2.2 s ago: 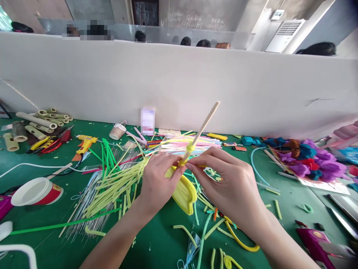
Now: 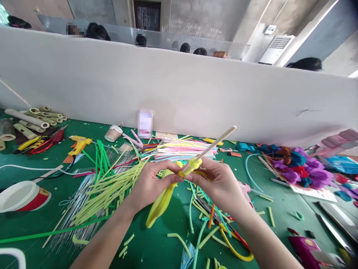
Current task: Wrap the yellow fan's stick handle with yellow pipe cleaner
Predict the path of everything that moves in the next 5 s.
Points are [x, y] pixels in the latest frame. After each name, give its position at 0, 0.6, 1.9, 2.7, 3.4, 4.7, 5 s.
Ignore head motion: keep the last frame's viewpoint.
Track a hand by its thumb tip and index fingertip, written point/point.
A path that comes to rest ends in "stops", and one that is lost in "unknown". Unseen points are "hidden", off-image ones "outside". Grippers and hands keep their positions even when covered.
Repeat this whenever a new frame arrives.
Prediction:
yellow fan with stick handle: [171, 185] [174, 192] [134, 194] [143, 215] [165, 197] [168, 215] [169, 238]
yellow pipe cleaner: [193, 173] [184, 178] [135, 150] [159, 161] [167, 165] [179, 192] [185, 191]
left hand: [183, 178]/[183, 175] [179, 179]/[178, 183] [141, 155]/[145, 159] [153, 176]/[163, 191] [171, 171]/[170, 174] [148, 207]/[155, 200] [158, 203]/[165, 210]
right hand: [184, 174]/[182, 172] [179, 179]/[178, 177] [134, 147]/[138, 147] [150, 166]/[150, 164] [163, 164]/[166, 167] [178, 189]/[181, 187] [189, 189]/[192, 181]

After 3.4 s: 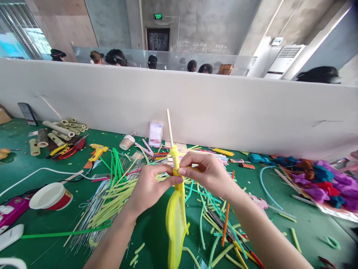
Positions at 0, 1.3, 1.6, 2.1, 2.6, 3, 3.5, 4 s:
yellow fan with stick handle: [178, 202] [181, 218] [182, 240] [176, 224] [205, 188] [192, 213] [205, 216] [198, 221]
yellow pipe cleaner: [179, 172] [191, 196] [197, 195] [198, 189] [213, 177] [206, 183] [209, 185] [203, 186]
left hand: [183, 178]/[182, 181] [162, 211]/[167, 206] [171, 207]/[177, 216] [208, 226]/outside [187, 242]/[176, 213] [179, 187]/[175, 194] [188, 190]/[194, 187] [191, 207]/[190, 198]
right hand: [176, 171]/[178, 174] [191, 192]/[193, 191] [200, 193]/[203, 188] [201, 182]/[201, 182] [214, 167]/[221, 177] [209, 180]/[212, 187] [211, 185]/[212, 187] [202, 180]/[202, 186]

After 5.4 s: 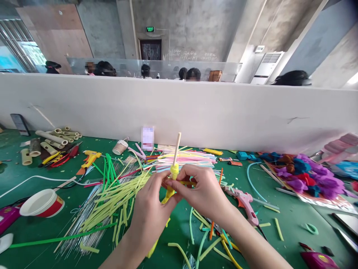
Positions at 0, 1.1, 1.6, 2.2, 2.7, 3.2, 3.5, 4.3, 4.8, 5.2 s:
yellow fan with stick handle: [168, 197] [171, 190] [166, 199] [168, 194] [166, 195] [168, 195] [166, 196] [172, 192] [170, 173] [169, 172]
yellow pipe cleaner: [175, 184] [170, 172] [175, 175] [172, 175] [171, 175] [172, 172] [172, 177] [174, 172] [172, 169] [170, 172]
left hand: [174, 185]/[173, 176] [167, 178]/[168, 176] [174, 178]/[172, 179] [171, 179]/[171, 173] [172, 180]/[177, 175] [172, 178]/[176, 171] [175, 181]/[177, 179] [172, 177]/[176, 177] [171, 175]/[176, 171] [168, 179]/[176, 177]
right hand: [170, 182]/[178, 189] [173, 170]/[171, 173] [173, 172]/[172, 176] [171, 171]/[172, 177] [174, 173]/[173, 177] [172, 171]/[174, 172] [173, 175]/[173, 177] [175, 171]/[174, 176] [174, 170]/[171, 174] [167, 173]/[171, 177]

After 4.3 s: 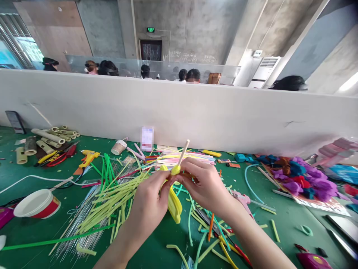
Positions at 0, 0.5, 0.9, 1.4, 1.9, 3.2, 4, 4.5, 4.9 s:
yellow fan with stick handle: [173, 194] [171, 175] [170, 175] [141, 167] [137, 189] [166, 218] [166, 219] [165, 207] [174, 213]
yellow pipe cleaner: [175, 174] [173, 171] [171, 174] [139, 151] [135, 156] [171, 179] [170, 184] [171, 177] [174, 178]
left hand: [173, 179]/[177, 179] [172, 177]/[177, 173] [169, 181]/[177, 179] [139, 159]/[137, 155] [136, 166]/[137, 161] [175, 187]/[175, 188] [177, 194]/[179, 195] [175, 184]/[178, 182] [179, 188]/[178, 181]
right hand: [176, 173]/[175, 178] [175, 172]/[172, 176] [169, 175]/[172, 179] [136, 154]/[141, 156] [131, 157]/[137, 160] [171, 180]/[171, 179] [168, 184]/[170, 185] [170, 177]/[172, 177] [169, 178]/[173, 177]

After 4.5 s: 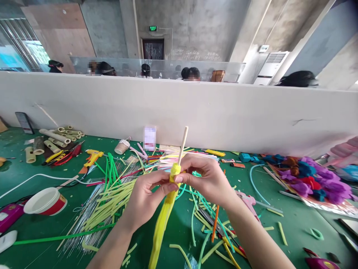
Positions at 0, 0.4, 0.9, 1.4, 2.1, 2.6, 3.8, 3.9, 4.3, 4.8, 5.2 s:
yellow fan with stick handle: [167, 208] [176, 214] [169, 224] [168, 235] [152, 197] [145, 158] [172, 134] [169, 135] [176, 137] [179, 134] [173, 135]
yellow pipe cleaner: [174, 178] [176, 178] [172, 178] [172, 184] [164, 164] [185, 191] [168, 168] stops
left hand: [177, 184]/[181, 182] [182, 189]/[181, 181] [176, 188]/[180, 191] [172, 199]/[181, 202] [167, 169]/[172, 177] [174, 183]/[176, 188] [170, 164]/[171, 163] [170, 164]/[170, 163] [170, 160]/[173, 158] [172, 165]/[172, 158] [173, 164]/[171, 157]
right hand: [172, 177]/[175, 177] [172, 179]/[176, 178] [174, 180]/[176, 179] [171, 187]/[174, 184] [191, 157]/[189, 141] [188, 199]/[187, 199] [169, 175]/[162, 177] [167, 176]/[163, 176] [169, 175]/[163, 185] [168, 177]/[161, 181] [170, 176]/[166, 175]

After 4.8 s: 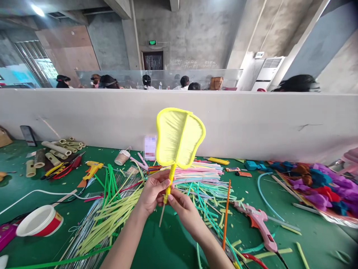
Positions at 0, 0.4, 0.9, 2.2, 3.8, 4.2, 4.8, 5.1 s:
yellow fan with stick handle: [178, 146] [172, 147] [164, 149] [180, 162] [149, 164] [181, 204] [135, 203] [131, 200]
yellow pipe cleaner: [169, 184] [171, 182] [169, 184] [187, 190] [188, 174] [188, 185] [124, 168] [123, 167]
left hand: [171, 181]/[172, 172] [173, 179]/[170, 171] [169, 174]/[170, 172] [133, 158]/[151, 158] [146, 171]/[145, 164] [176, 246]/[181, 228] [131, 164]/[133, 170] [124, 162]/[134, 166]
right hand: [167, 195]/[161, 198] [170, 194]/[166, 191] [170, 195]/[166, 194] [178, 186]/[185, 203] [208, 178]/[203, 176] [196, 167]/[188, 169] [191, 165]/[187, 167] [176, 167]/[173, 168]

